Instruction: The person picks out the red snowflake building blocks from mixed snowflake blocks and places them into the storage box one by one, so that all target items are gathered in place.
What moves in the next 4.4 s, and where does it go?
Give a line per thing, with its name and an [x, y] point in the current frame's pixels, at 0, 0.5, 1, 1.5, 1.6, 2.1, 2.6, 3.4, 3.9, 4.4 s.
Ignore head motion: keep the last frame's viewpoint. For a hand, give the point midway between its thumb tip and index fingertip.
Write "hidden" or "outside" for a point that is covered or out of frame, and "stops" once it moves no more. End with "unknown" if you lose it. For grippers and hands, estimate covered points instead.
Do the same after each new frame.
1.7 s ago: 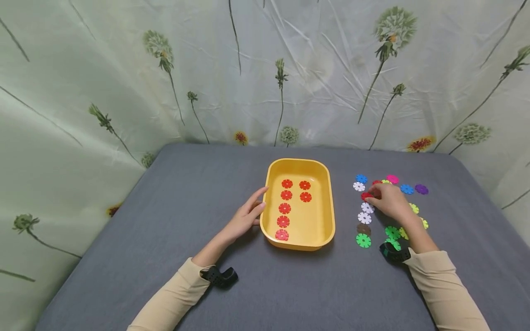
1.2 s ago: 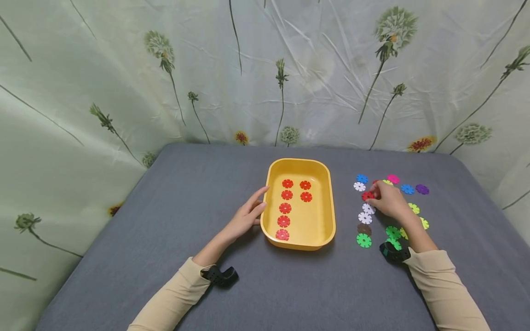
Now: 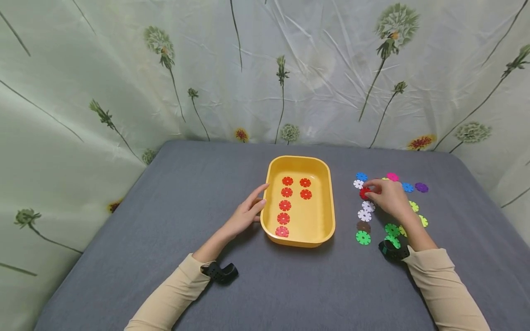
red snowflake block: [365, 194] [363, 191] [360, 188] [352, 186] [352, 186] [344, 184] [341, 183] [327, 182] [320, 186] [314, 191]
right hand: [365, 192] [363, 189] [361, 188] [352, 186] [351, 186] [343, 183] [338, 183] [326, 182] [318, 185] [310, 193]

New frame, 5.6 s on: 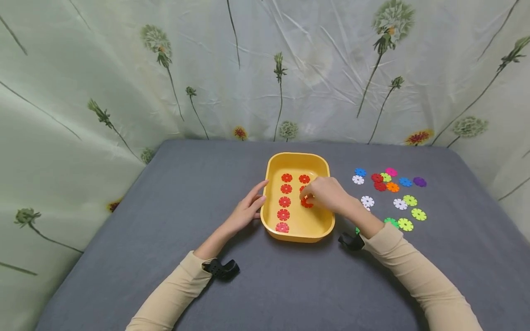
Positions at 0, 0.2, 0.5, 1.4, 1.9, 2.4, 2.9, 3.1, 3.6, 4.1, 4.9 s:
right hand: [302, 203] [303, 202] [304, 203] [305, 206] [305, 207] [303, 205] [304, 198] [307, 193] [317, 183] [330, 174] [351, 165]

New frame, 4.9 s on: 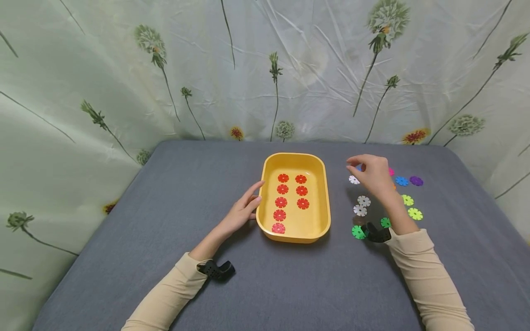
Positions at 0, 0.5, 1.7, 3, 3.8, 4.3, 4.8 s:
red snowflake block: [373, 177] [373, 177] [373, 177] [371, 175] [368, 174] [366, 172] [362, 172]
right hand: [346, 165] [358, 165] [376, 173] [372, 174] [369, 173] [367, 172] [364, 171]

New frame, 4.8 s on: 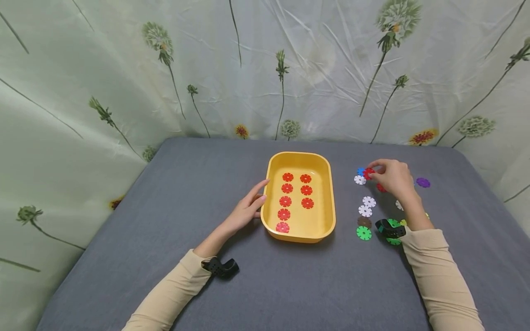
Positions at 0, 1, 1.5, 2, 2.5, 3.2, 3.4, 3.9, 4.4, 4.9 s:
red snowflake block: [369, 173] [357, 171] [349, 174] [343, 176] [334, 181] [320, 192] [318, 196] [314, 201] [312, 204] [309, 209]
right hand: [370, 172] [359, 171] [350, 172] [344, 175] [335, 181] [319, 192] [316, 195] [312, 200] [310, 204] [305, 210]

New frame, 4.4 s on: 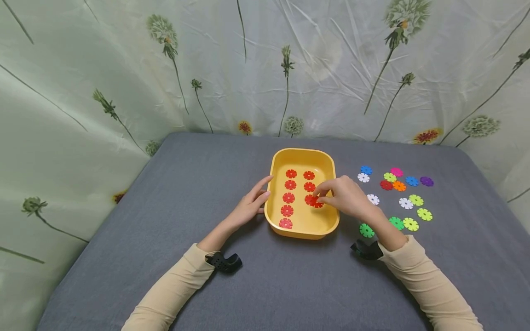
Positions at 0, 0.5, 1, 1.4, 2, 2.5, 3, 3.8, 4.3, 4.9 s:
red snowflake block: [316, 201] [314, 206] [311, 212] stops
right hand: [314, 201] [309, 207] [307, 212] [308, 211] [307, 210] [308, 216] [309, 215] [313, 199] [321, 191] [331, 187]

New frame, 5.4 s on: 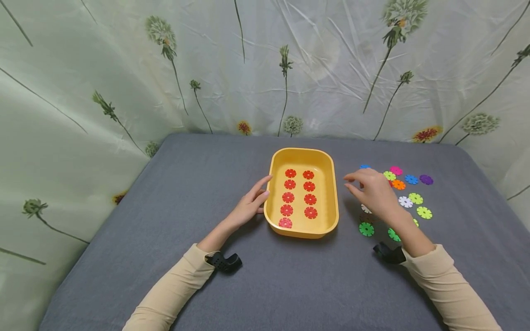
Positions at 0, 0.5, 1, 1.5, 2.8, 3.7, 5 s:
right hand: [344, 184] [357, 184] [371, 180] [381, 181] [388, 184] stops

